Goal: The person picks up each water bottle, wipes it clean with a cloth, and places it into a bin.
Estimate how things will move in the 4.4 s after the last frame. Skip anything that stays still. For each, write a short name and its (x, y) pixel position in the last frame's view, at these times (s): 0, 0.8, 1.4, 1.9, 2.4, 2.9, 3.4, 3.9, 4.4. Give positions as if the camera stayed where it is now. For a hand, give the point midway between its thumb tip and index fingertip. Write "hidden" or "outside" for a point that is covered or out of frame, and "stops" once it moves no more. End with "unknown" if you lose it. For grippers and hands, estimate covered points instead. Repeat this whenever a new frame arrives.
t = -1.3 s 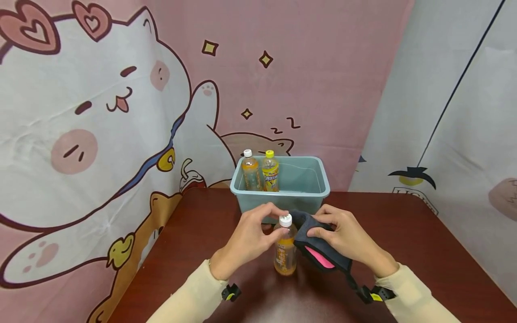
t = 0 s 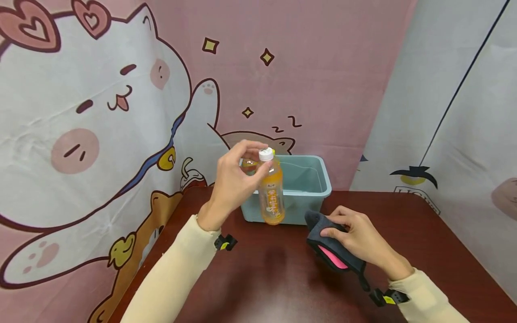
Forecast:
orange drink bottle with white cap: (271, 188) (254, 158) (251, 171) (249, 180) stops
dark gray and pink cloth: (334, 245) (346, 246) (346, 246) (345, 246) (346, 248) (349, 248) (353, 245) (363, 242) (383, 237)
left hand: (275, 156) (256, 125) (255, 145) (256, 162) (254, 166) (252, 161) (249, 165) (254, 180) (254, 201)
right hand: (327, 229) (337, 231) (337, 230) (337, 230) (337, 232) (341, 231) (347, 229) (357, 225) (379, 221)

